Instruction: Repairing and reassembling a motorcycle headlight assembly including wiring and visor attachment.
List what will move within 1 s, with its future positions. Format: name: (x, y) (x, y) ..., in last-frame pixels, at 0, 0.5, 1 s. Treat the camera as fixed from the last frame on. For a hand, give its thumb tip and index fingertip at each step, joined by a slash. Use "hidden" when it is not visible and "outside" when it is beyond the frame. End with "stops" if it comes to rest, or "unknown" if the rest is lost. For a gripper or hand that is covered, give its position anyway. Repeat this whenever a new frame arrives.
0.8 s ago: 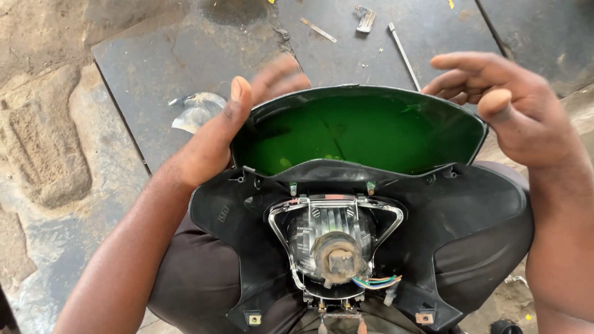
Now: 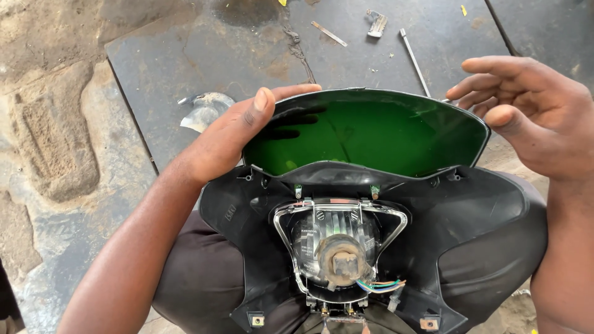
left hand: (267, 97)/(310, 91) (297, 114)/(309, 90) (290, 113)/(297, 102)

